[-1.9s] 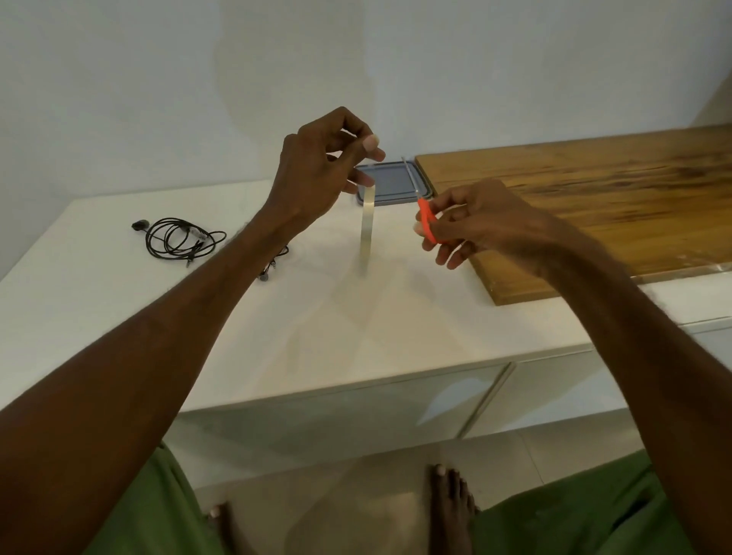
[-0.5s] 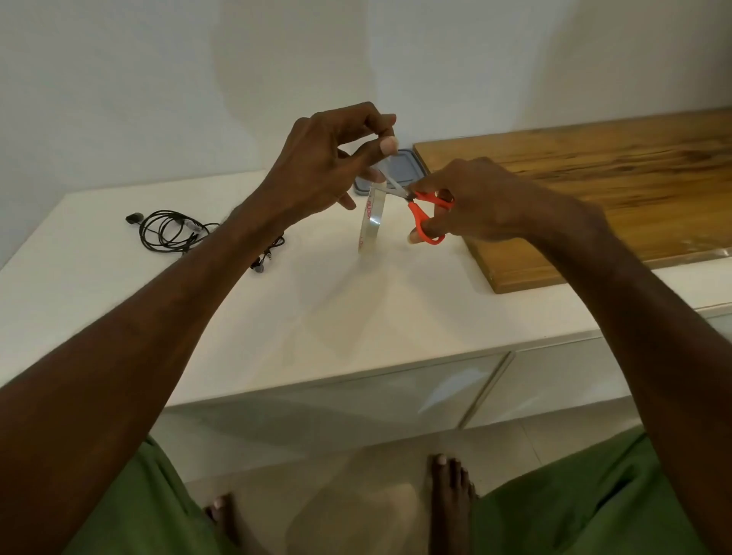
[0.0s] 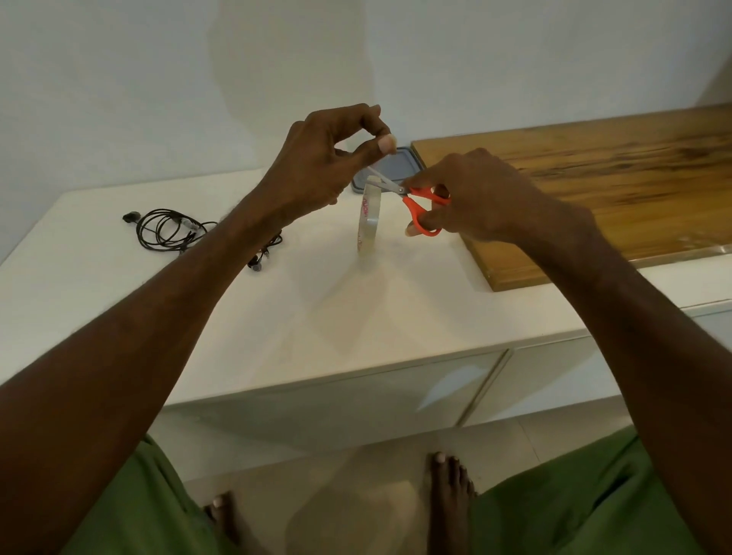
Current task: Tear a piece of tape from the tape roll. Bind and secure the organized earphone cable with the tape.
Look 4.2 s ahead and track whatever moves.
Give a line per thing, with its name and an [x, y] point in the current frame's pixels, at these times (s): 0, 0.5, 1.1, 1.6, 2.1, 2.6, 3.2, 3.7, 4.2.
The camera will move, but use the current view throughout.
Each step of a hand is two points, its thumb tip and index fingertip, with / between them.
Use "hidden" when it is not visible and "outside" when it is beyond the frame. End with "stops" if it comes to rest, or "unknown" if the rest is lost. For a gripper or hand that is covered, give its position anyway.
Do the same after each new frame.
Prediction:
clear tape roll: [369, 217] [367, 225] [369, 231] [373, 233] [388, 235] [380, 244] [394, 232] [434, 286] [434, 286]
orange-handled scissors: [409, 195] [404, 198] [406, 201] [412, 205] [422, 208] [416, 210] [431, 245] [428, 254] [428, 254]
left hand: [394, 136]/[385, 141] [394, 136]/[386, 141] [395, 136]/[388, 138] [394, 131]/[384, 140] [380, 129]/[373, 143] [373, 147]/[377, 164] [371, 155]/[375, 177] [389, 162]/[390, 184] [353, 227]/[354, 239]
right hand: [403, 220]/[399, 180] [399, 220]/[393, 183] [404, 220]/[398, 196] [410, 226]/[407, 197] [428, 224]/[432, 211] [414, 233]/[407, 233] [432, 244]/[444, 227] [446, 155]/[451, 167] [354, 254]/[362, 249]

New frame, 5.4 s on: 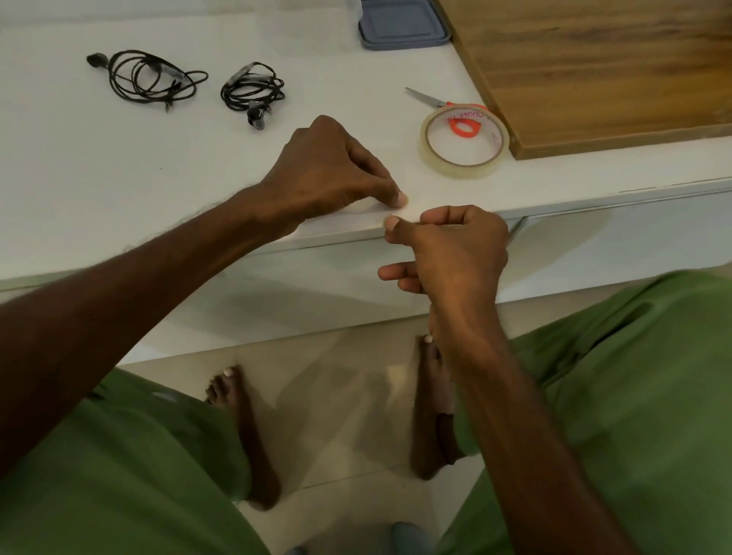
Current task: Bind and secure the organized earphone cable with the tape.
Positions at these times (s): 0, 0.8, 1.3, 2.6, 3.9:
clear tape roll: [463, 141] [463, 141] [455, 124] [423, 68] [408, 71]
left hand: [407, 197]/[393, 189] [415, 109]/[398, 117] [441, 119]/[425, 96] [412, 65]/[396, 24] [396, 46]/[399, 21]
right hand: [385, 215]/[418, 216] [479, 92]/[498, 98] [469, 101]/[493, 65] [451, 5]/[437, 43] [425, 27]/[409, 56]

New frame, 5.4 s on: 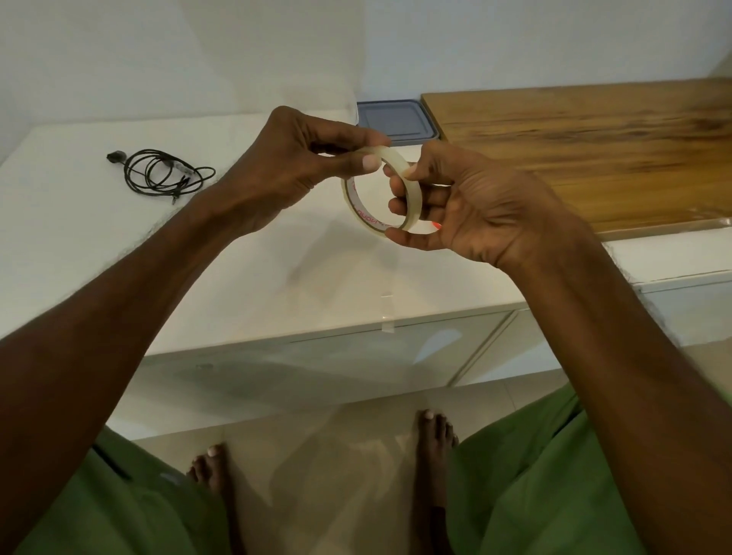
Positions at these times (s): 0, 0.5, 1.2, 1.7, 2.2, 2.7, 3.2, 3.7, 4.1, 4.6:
clear tape roll: [381, 191] [373, 183] [386, 169] [386, 182] [388, 170] [380, 159] [370, 176] [366, 169] [362, 160] [353, 165]
left hand: [373, 160]/[379, 139] [359, 144]/[368, 126] [369, 137]/[376, 110] [373, 150]/[381, 118] [368, 141]/[372, 122] [346, 121]/[360, 138] [365, 120]/[366, 151] [361, 118]/[359, 144] [373, 121]/[358, 134] [391, 142]/[363, 139]
right hand: [406, 173]/[387, 172] [404, 161]/[379, 155] [412, 144]/[387, 144] [402, 160]/[387, 164] [402, 140]/[379, 153] [408, 141]/[380, 136] [390, 157]/[365, 159] [411, 143]/[401, 151] [403, 148]/[414, 157] [399, 163]/[408, 165]

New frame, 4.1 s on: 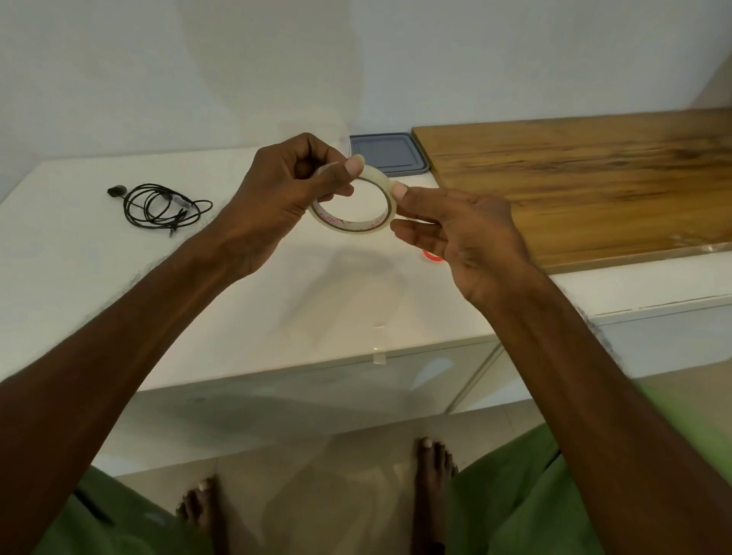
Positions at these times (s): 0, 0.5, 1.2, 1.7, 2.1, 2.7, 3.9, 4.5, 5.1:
clear tape roll: [352, 198] [343, 203] [344, 193] [343, 197] [348, 197] [344, 201] [365, 210] [360, 216] [359, 226]
left hand: [361, 163]/[349, 173] [379, 182]/[353, 179] [369, 165]/[345, 167] [367, 167]/[349, 175] [359, 160]/[349, 170] [350, 159]/[345, 170] [370, 207]/[372, 208] [382, 233]/[368, 210] [377, 236]/[374, 221]
right hand: [391, 186]/[402, 194] [388, 199]/[397, 201] [389, 175]/[394, 194] [389, 196]/[393, 200] [393, 189]/[388, 188] [389, 185]/[383, 188] [383, 178]/[394, 180] [377, 193]/[378, 189] [371, 213]/[382, 216]

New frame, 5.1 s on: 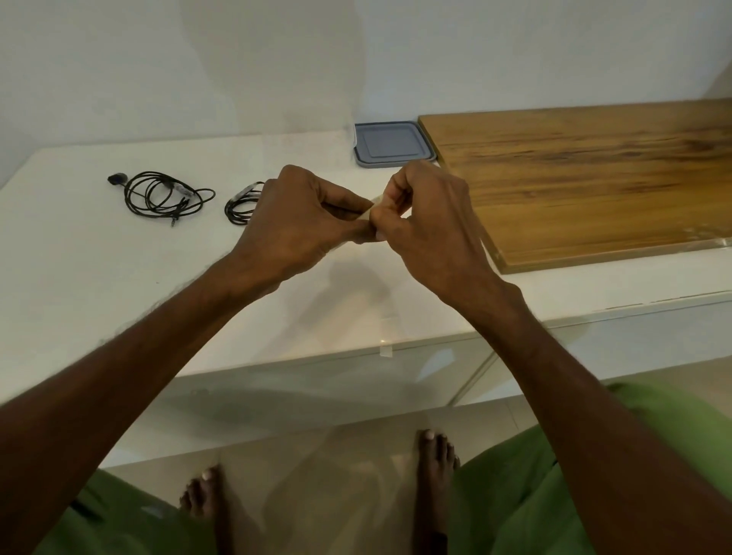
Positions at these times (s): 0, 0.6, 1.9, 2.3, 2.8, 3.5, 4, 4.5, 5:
clear tape roll: [366, 215] [351, 216] [359, 212] [362, 212] [360, 207] [355, 210] [359, 212] [362, 204] [365, 212]
left hand: [385, 226]/[382, 210] [380, 222]/[367, 206] [382, 221]/[369, 207] [378, 224]/[368, 205] [374, 215]/[376, 201] [370, 217]/[373, 202] [371, 223]/[373, 206] [362, 208]/[371, 189] [363, 198]/[370, 206]
right hand: [379, 201]/[390, 205] [368, 191]/[376, 185] [384, 183]/[385, 180] [378, 189]/[380, 193] [387, 183]/[388, 184] [384, 194]/[387, 184] [380, 191]/[383, 189] [377, 172]/[392, 157] [383, 180]/[377, 176]

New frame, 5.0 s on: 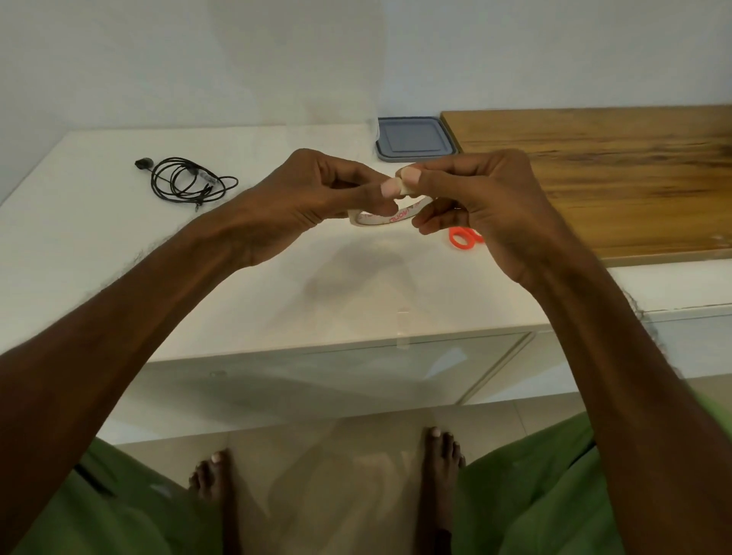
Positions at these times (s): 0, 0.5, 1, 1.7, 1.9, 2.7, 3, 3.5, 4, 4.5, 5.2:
left hand: [389, 189]/[394, 198] [374, 191]/[392, 203] [386, 194]/[397, 208] [384, 198]/[398, 205] [391, 194]/[398, 205] [383, 184]/[401, 190] [386, 194]/[403, 197] [396, 206]/[415, 198] [394, 209]/[411, 203] [390, 206]/[408, 200] [403, 210]/[411, 193]
right hand: [409, 172]/[402, 168] [413, 179]/[402, 166] [410, 179]/[404, 160] [414, 175]/[409, 157] [412, 176]/[407, 156] [409, 169]/[416, 159] [411, 167]/[417, 159] [416, 173]/[422, 174] [414, 172]/[421, 174] [416, 175]/[418, 172] [417, 174]/[415, 168]

